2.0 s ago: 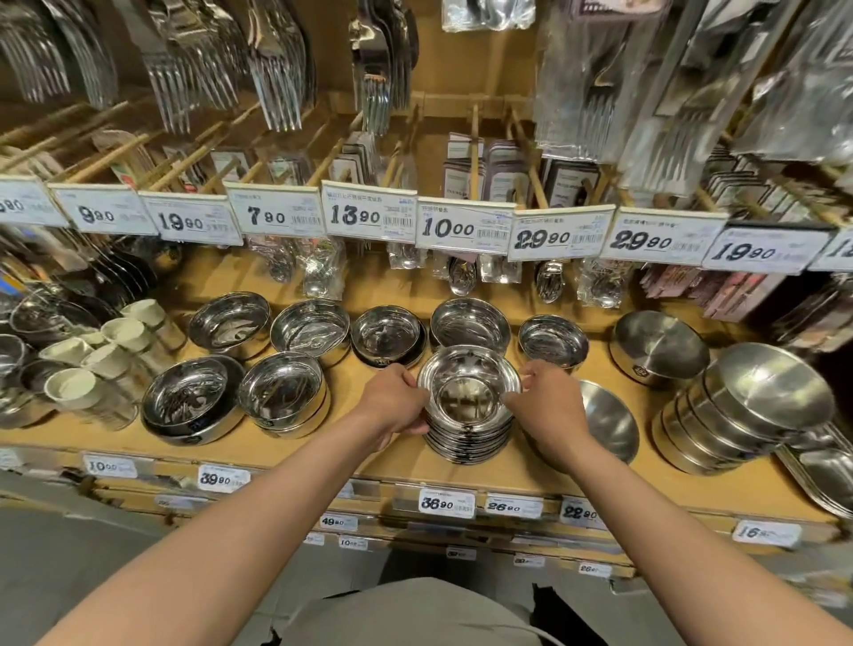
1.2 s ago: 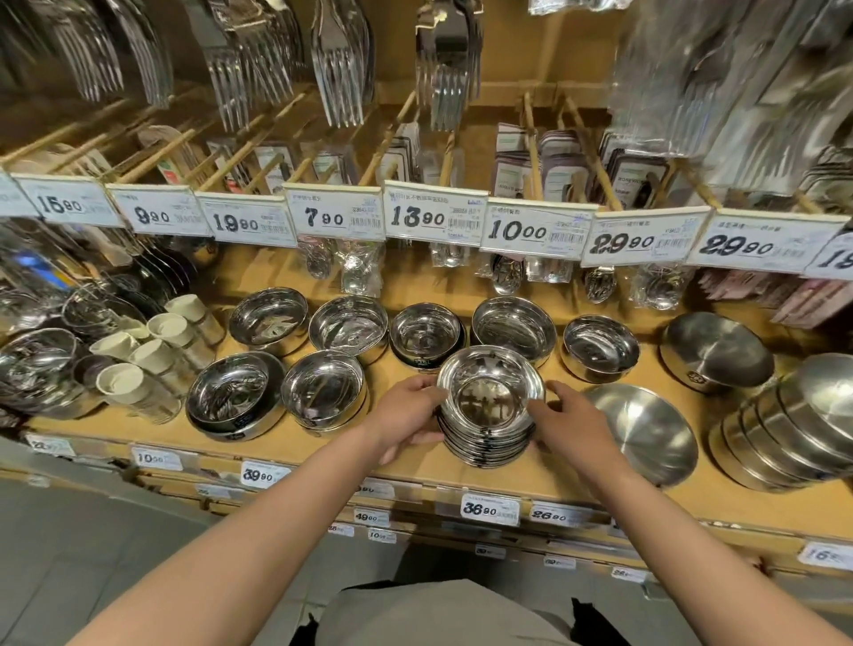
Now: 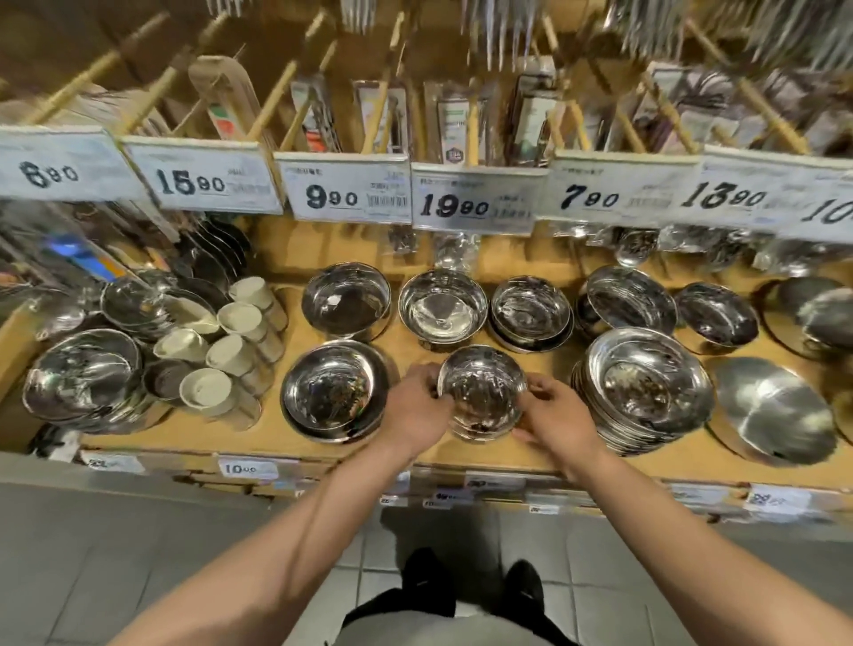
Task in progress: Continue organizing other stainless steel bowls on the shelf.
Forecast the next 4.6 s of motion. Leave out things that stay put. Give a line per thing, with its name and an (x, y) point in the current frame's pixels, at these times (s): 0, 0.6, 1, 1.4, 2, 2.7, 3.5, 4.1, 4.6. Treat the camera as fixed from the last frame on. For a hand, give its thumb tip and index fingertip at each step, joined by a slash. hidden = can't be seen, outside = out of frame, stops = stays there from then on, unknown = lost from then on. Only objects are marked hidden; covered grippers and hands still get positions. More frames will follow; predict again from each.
straight-sided steel bowl: (530, 310) (530, 310) (523, 308) (525, 312) (522, 316) (572, 309) outside outside outside
small straight-sided steel bowl: (714, 317) (714, 317) (714, 317) (714, 317) (714, 317) (714, 317) (714, 317) (713, 312) (755, 307)
left hand: (450, 400)/(448, 378) (434, 358)/(435, 347) (363, 320)/(368, 313) (341, 328)/(348, 314) (388, 320)/(396, 310) (489, 336)/(498, 330) (760, 353)/(782, 351) (716, 334)/(685, 335) (747, 317)/(727, 325)
right hand: (511, 390)/(506, 380) (528, 340)/(537, 325) (536, 322)/(565, 305) (534, 334)/(563, 334) (535, 319)/(539, 315) (598, 344)/(599, 331) outside outside outside

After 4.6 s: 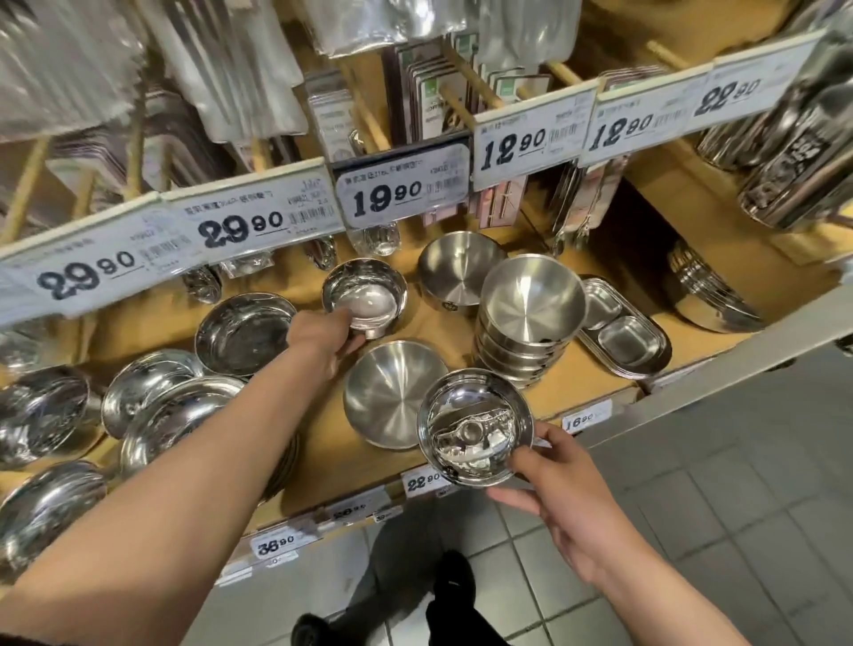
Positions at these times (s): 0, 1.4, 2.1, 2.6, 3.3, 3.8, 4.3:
straight-sided steel bowl: (475, 428) (65, 511) (10, 543) outside outside outside outside
small straight-sided steel bowl: (364, 296) outside outside outside (2, 569) stops
left hand: (354, 311)/(351, 322) outside outside outside outside outside outside
right hand: (502, 456)/(502, 428) (124, 543)/(135, 516) (81, 566)/(73, 545) (67, 566)/(47, 560) (20, 499)/(25, 499) (50, 496)/(34, 512) (32, 495)/(72, 484)

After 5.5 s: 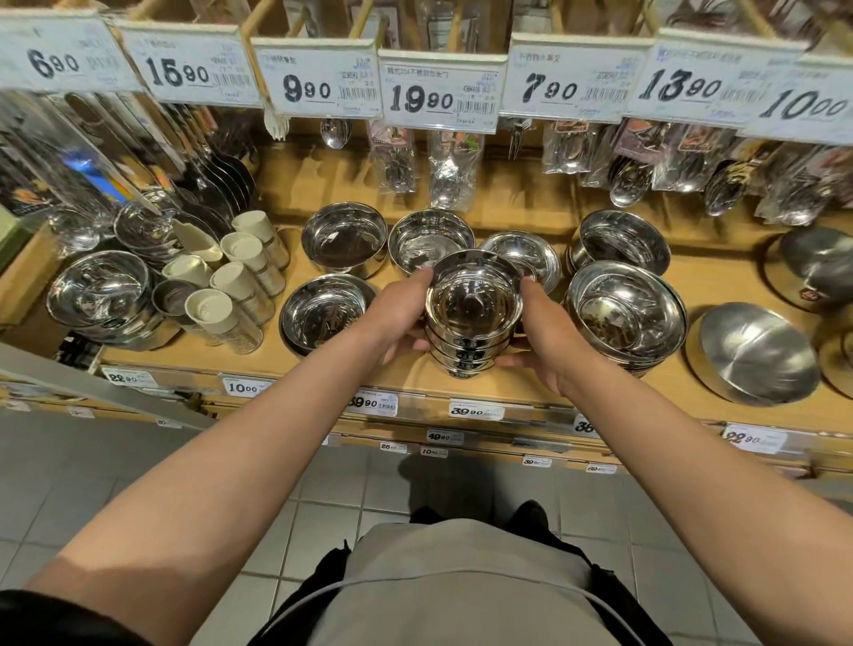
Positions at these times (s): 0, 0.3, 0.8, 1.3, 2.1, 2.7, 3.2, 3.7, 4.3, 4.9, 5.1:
straight-sided steel bowl: (473, 297) (475, 298) (475, 298) (477, 294) (475, 294) (472, 315) stops
straight-sided steel bowl with sticker: (323, 313) (323, 313) (323, 313) (323, 313) (323, 313) (323, 313) (324, 316) (334, 317) (437, 260) (481, 270) (479, 277)
left hand: (427, 265)/(448, 293) (431, 262)/(450, 290) (434, 257)/(450, 279) (428, 268)/(445, 300) (425, 276)/(440, 287) (300, 351)/(310, 350) (295, 335)/(289, 326) (304, 322)/(301, 313) (379, 253)/(387, 261) (433, 252)/(433, 260) (429, 260)/(425, 268)
right hand: (525, 272)/(492, 293) (526, 285)/(491, 300) (523, 289)/(493, 301) (522, 265)/(494, 284) (525, 281)/(509, 280) (499, 357)/(483, 365) (460, 360)/(442, 362) (482, 352)/(464, 352) (506, 257)/(487, 260) (526, 280)/(525, 295) (520, 291)/(526, 303)

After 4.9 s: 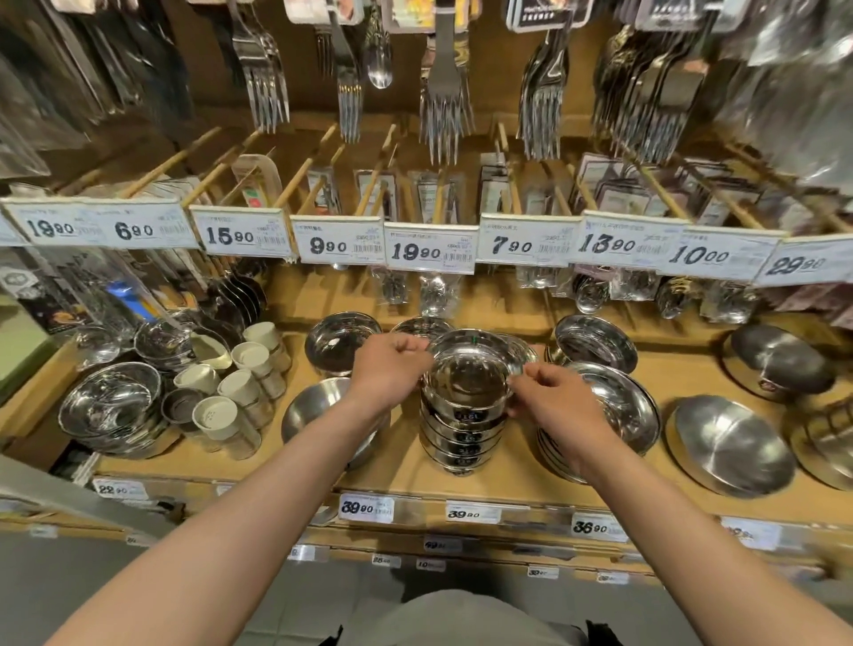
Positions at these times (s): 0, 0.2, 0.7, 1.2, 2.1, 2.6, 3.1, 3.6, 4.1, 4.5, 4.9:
deep polished steel bowl: (593, 344) (593, 344) (593, 344) (593, 344) (593, 344) (592, 348) (587, 357) (665, 362) (761, 370) (835, 375) outside
wide-rimmed shallow steel bowl: hidden hidden hidden hidden hidden hidden hidden (675, 400) (752, 413) (765, 411) (797, 433)
left hand: (426, 359)/(426, 366) (422, 366)/(419, 374) (425, 368)/(433, 368) (407, 363)/(411, 366) (607, 371)/(619, 369) (592, 353)/(598, 356) (575, 351)/(587, 344) (626, 341)/(640, 337) (721, 334)/(740, 362) (734, 371)/(752, 389) (771, 430)/(744, 410)
right hand: (510, 383)/(510, 396) (505, 392)/(511, 404) (509, 392)/(515, 411) (559, 387)/(549, 399) (707, 386)/(691, 397) (630, 351)/(636, 369) (624, 373)/(615, 369) (698, 378)/(698, 386) (807, 404)/(788, 388) outside outside

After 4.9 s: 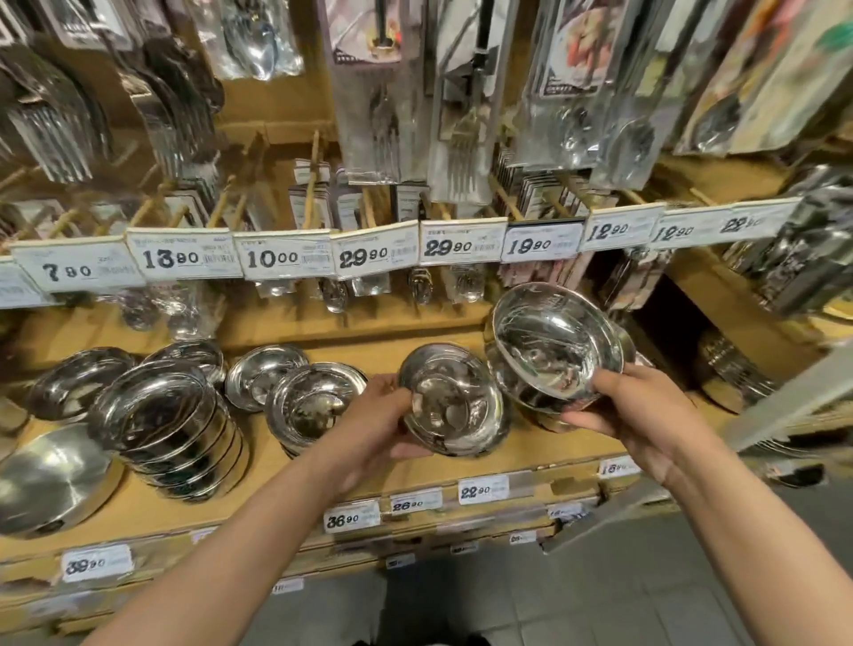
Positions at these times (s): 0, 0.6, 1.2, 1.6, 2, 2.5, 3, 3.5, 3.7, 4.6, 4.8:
deep polished steel bowl: (554, 346) (524, 378) (467, 404) (470, 411) (464, 417) stops
wide-rimmed shallow steel bowl: (450, 398) (368, 406) (360, 443) (374, 439) (366, 428) (349, 446) (333, 472) (352, 441) (316, 412) (149, 362) (249, 359)
left hand: (423, 400)/(418, 384) (324, 430)/(340, 420) (310, 481)/(327, 462) (331, 466)/(342, 448) (320, 456)/(334, 438) (300, 477)/(317, 457) (283, 505)/(301, 486) (293, 467)/(312, 458) (246, 425)/(269, 415) (78, 374)/(97, 390) (186, 366)/(199, 366)
right hand: (579, 389)/(568, 378) (560, 404)/(550, 394) (495, 406)/(488, 396) (495, 404)/(502, 414) (498, 422)/(500, 425) (495, 426)/(503, 430) (490, 425)/(509, 420) (416, 406)/(407, 408) (365, 388)/(357, 375) (208, 361)/(194, 350) (301, 365)/(287, 343)

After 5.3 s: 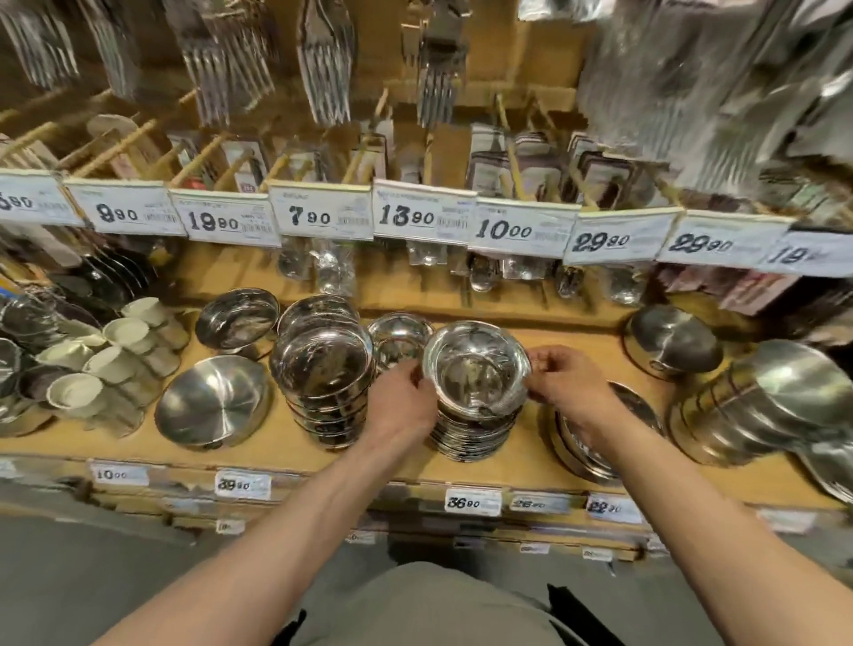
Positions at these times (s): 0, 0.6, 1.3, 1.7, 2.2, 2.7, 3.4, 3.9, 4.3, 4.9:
wide-rimmed shallow steel bowl: (476, 369) (478, 383) (479, 386) (475, 384) (476, 380) (474, 378) (479, 379) stops
left hand: (423, 370)/(427, 358) (421, 381)/(425, 382) (418, 380)/(427, 384) (422, 366)/(430, 382) (415, 371)/(433, 380) (415, 374)/(422, 367) (419, 381)/(427, 380) (428, 380)/(430, 375) (423, 384)/(428, 391) (435, 397)/(439, 391)
right hand: (522, 387)/(518, 376) (522, 389)/(530, 394) (520, 385)/(528, 389) (514, 384)/(513, 395) (512, 382)/(513, 394) (514, 381)/(504, 377) (522, 384)/(504, 387) (521, 381)/(506, 391) (513, 385)/(504, 390) (598, 398)/(582, 388)

